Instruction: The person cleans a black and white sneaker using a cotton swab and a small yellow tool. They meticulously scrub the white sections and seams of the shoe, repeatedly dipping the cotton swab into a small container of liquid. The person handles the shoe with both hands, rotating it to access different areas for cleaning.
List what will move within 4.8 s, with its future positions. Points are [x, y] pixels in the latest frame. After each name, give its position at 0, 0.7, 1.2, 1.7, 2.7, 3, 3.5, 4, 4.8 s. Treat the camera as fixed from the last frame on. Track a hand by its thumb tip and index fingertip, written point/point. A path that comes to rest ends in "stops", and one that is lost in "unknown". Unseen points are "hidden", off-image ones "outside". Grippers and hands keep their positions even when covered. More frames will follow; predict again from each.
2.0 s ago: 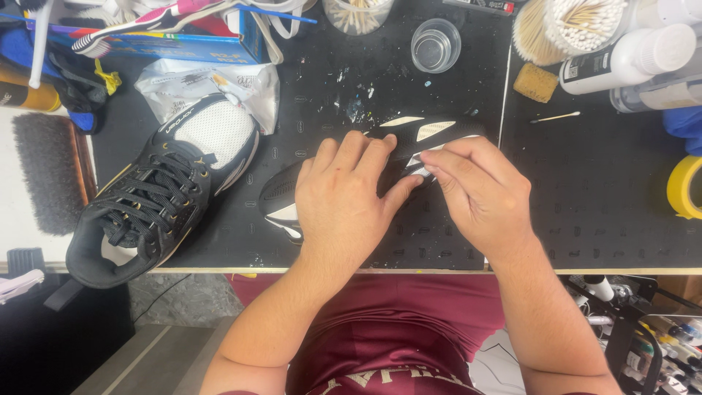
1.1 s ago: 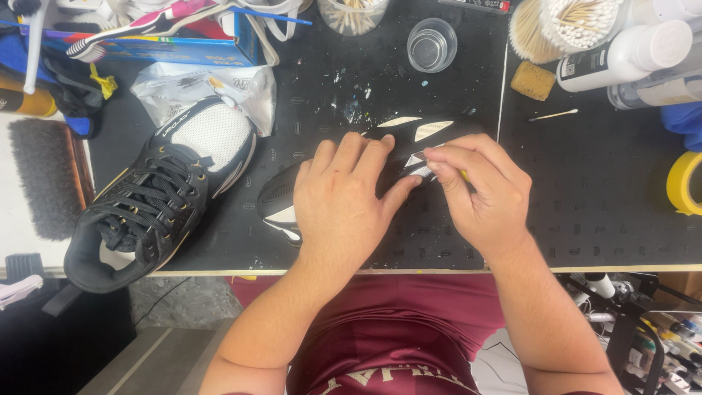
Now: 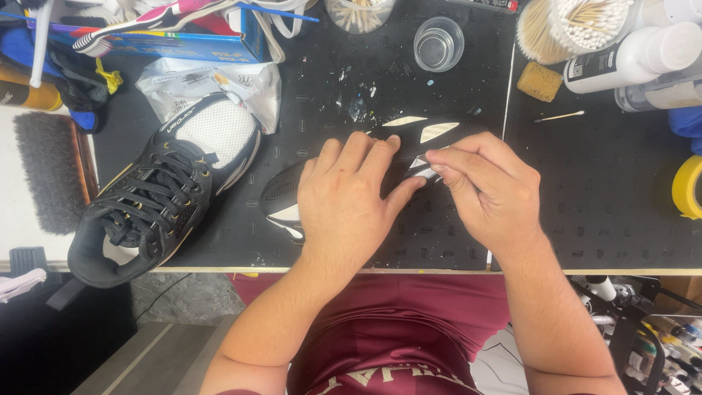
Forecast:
small yellow tool: hidden hidden hidden hidden hidden [470, 177] [465, 179] [459, 182] [447, 172]

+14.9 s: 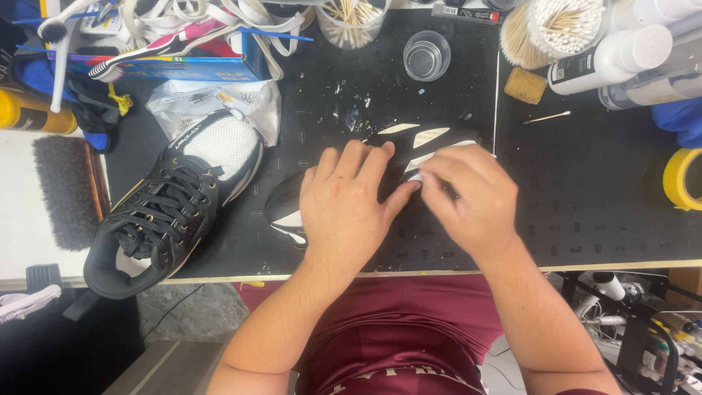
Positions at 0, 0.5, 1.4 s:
left hand: [412, 187]/[389, 145] [414, 185]/[390, 145] [397, 143]/[386, 147]
right hand: [424, 174]/[425, 165] [423, 173]/[424, 167] [501, 139]/[502, 137]

